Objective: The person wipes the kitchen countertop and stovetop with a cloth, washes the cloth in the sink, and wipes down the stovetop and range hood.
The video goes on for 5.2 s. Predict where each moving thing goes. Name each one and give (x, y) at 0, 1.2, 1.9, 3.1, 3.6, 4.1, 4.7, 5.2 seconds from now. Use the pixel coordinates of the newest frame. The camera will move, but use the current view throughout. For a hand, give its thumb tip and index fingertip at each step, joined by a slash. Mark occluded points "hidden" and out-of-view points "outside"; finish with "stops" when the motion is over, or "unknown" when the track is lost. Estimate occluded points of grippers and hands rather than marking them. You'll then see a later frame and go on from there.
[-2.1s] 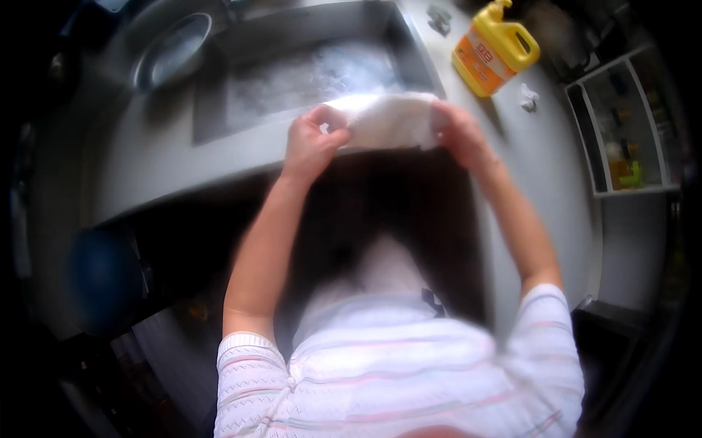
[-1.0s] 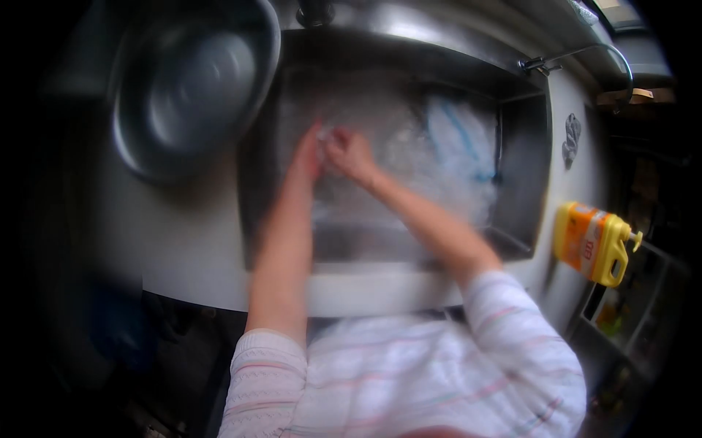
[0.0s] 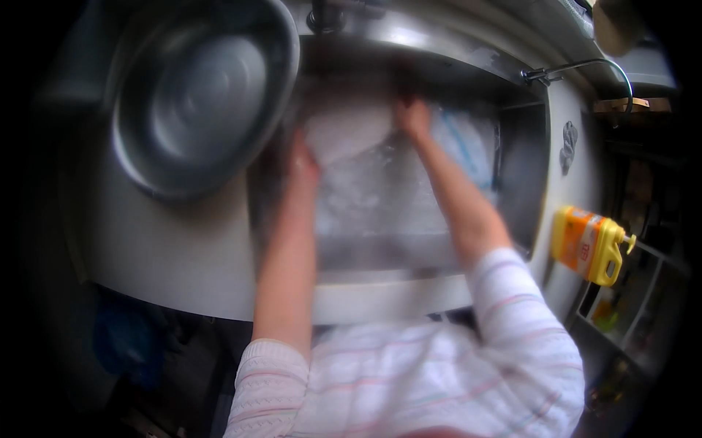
white cleaning cloth: (349, 126) (343, 130) (354, 140) (407, 171) (386, 158) (412, 182) (394, 163) (476, 228)
left hand: (299, 126)/(315, 126) (315, 131)/(315, 136) (318, 129)/(319, 135) (411, 161)/(419, 161) (400, 170)/(395, 179) (432, 196)/(423, 197) (397, 180)/(387, 160) (477, 202)/(470, 196)
right hand: (387, 103)/(392, 107) (363, 127)/(371, 130) (374, 138)/(383, 143) (400, 112)/(393, 122) (383, 121)/(379, 122) (414, 112)/(411, 140) (407, 136)/(401, 145) (493, 273)/(494, 257)

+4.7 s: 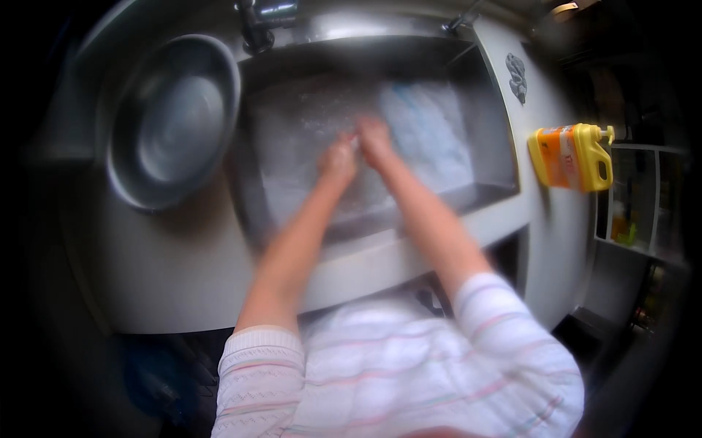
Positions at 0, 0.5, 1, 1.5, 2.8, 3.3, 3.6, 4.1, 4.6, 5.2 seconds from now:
white cleaning cloth: (354, 142) (429, 160) (558, 301) (552, 327) (539, 354) (560, 332) (520, 373) (514, 378) (495, 423) (507, 420)
left hand: (361, 156)/(347, 142) (425, 139)/(422, 140) (565, 288)/(568, 282) (543, 321)/(546, 315) (534, 331)/(541, 325) (535, 333)/(542, 329) (534, 334)/(541, 329) (534, 333)/(540, 329) (521, 343)/(524, 335) (512, 354)/(514, 345)
right hand: (357, 115)/(356, 125) (471, 201)/(467, 189) (564, 313)/(562, 306) (559, 341)/(559, 336) (534, 351)/(541, 348) (561, 326)/(563, 325) (518, 375)/(525, 371) (511, 381)/(518, 376) (494, 420)/(500, 419) (506, 416)/(512, 414)

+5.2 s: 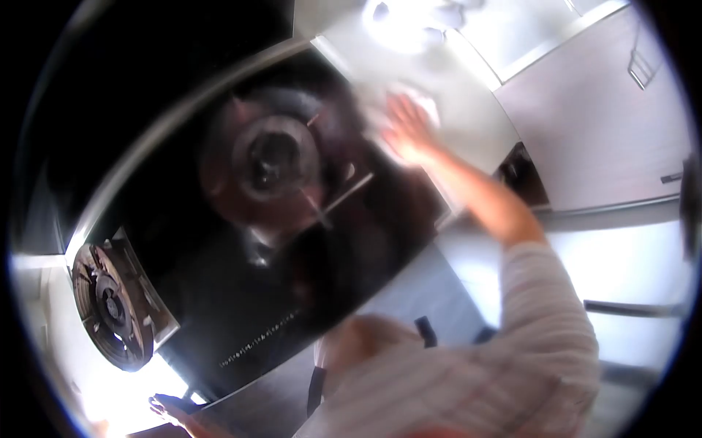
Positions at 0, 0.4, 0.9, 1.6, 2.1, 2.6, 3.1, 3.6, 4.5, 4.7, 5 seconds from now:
white cleaning cloth: (406, 118) (398, 121) (501, 124) (369, 44) (362, 86) (292, 283) (213, 344) (166, 250) (206, 109) (166, 145) (169, 163)
left hand: (155, 392)/(148, 393) (165, 366)/(156, 369) (197, 366)/(187, 371) (277, 427)/(274, 432) (288, 401)/(282, 407) (299, 412)/(289, 412) (257, 405)/(238, 399) (199, 240)/(171, 226) (209, 116)/(218, 104) (175, 156)/(181, 136) (187, 172)/(186, 154)
right hand: (384, 133)/(380, 105) (387, 128)/(380, 102) (497, 129)/(499, 115) (353, 63)/(347, 44) (359, 118)/(343, 99) (287, 315)/(263, 294) (247, 332)/(220, 294) (423, 160)/(422, 135) stops

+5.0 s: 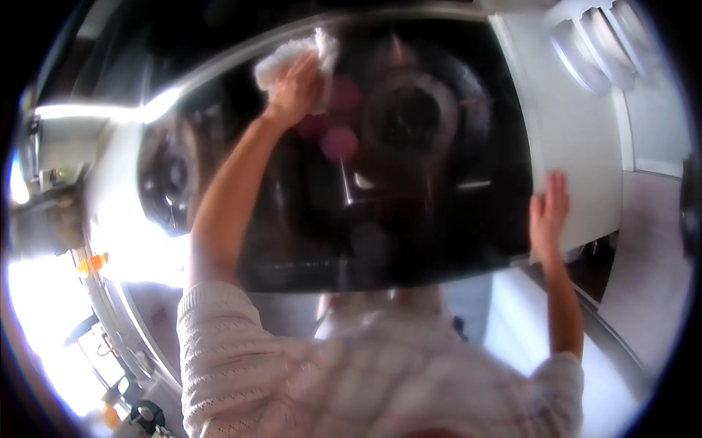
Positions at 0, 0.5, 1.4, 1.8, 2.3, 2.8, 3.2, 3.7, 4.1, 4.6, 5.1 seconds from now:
white cleaning cloth: (298, 68) (286, 89) (207, 253) (165, 237) (314, 259) (256, 280) (178, 266) (408, 260) (549, 288) (521, 280) (507, 14)
left hand: (314, 83)/(319, 66) (300, 109)/(309, 76) (218, 244)/(205, 230) (169, 230)/(159, 219) (350, 252)/(323, 235) (274, 274)/(261, 261) (185, 258)/(173, 251) (450, 259)/(431, 232) (555, 288)/(553, 274) (414, 299)/(417, 277) (159, 269)/(157, 259)
right hand: (537, 196)/(549, 174) (534, 194)/(547, 174) (538, 192)/(549, 170) (537, 192)/(547, 170) (534, 191)/(547, 170) (535, 192)/(547, 169) (536, 192)/(547, 171) (533, 191)/(546, 172) (578, 269)/(565, 247) (563, 255)/(550, 235) (507, 3)/(506, 4)

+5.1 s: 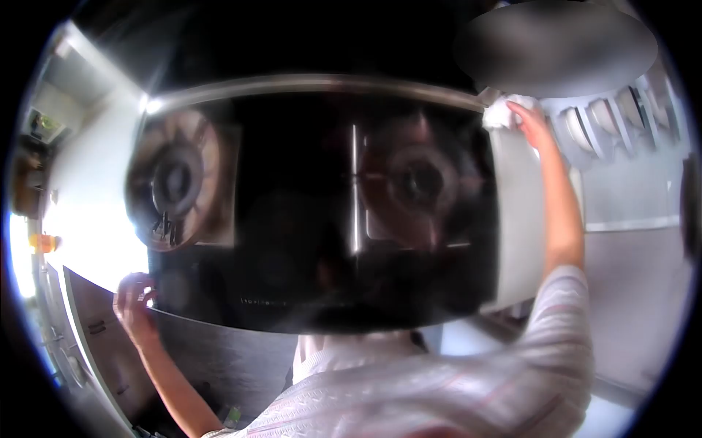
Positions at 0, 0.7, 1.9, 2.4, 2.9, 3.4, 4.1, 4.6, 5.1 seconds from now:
white cleaning cloth: (508, 112) (198, 88) (257, 43) (134, 49) (556, 19) (523, 8) outside outside (521, 2)
left hand: (136, 281)/(134, 268) (117, 211)/(110, 205) stops
right hand: (510, 104)/(507, 102) (199, 94)/(203, 96) (251, 34)/(253, 39) (136, 25)/(143, 33) outside/(571, 7) (516, 7)/(521, 14) outside outside outside

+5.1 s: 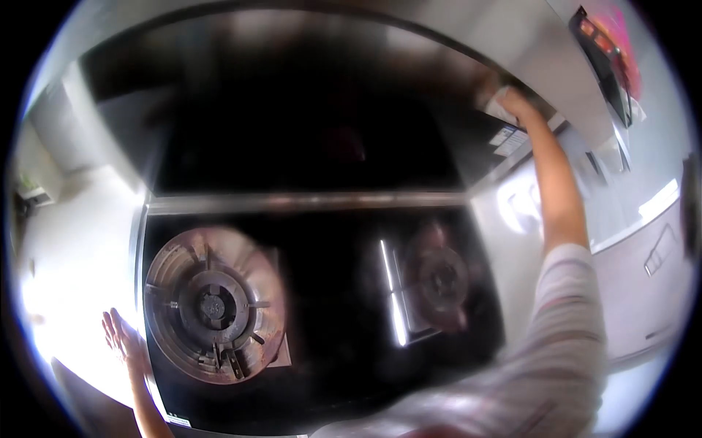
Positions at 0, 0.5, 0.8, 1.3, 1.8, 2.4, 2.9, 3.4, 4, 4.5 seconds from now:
white cleaning cloth: (501, 104) (331, 53) (197, 59) (114, 78) (86, 368) outside (530, 128) (430, 62) (231, 46) (510, 102)
left hand: (122, 323)/(111, 311) (123, 324)/(109, 311) (123, 327)/(108, 312) (121, 327)/(108, 314) (97, 336)/(115, 327) (155, 420)/(129, 381) (130, 313)/(118, 303) stops
right hand: (498, 92)/(500, 91) (325, 67)/(326, 77) (186, 85)/(192, 87) (125, 37)/(115, 54) (63, 334)/(70, 345) (153, 420)/(141, 398) (551, 128)/(544, 114) (444, 42)/(438, 40) (225, 38)/(224, 43) (507, 86)/(508, 85)

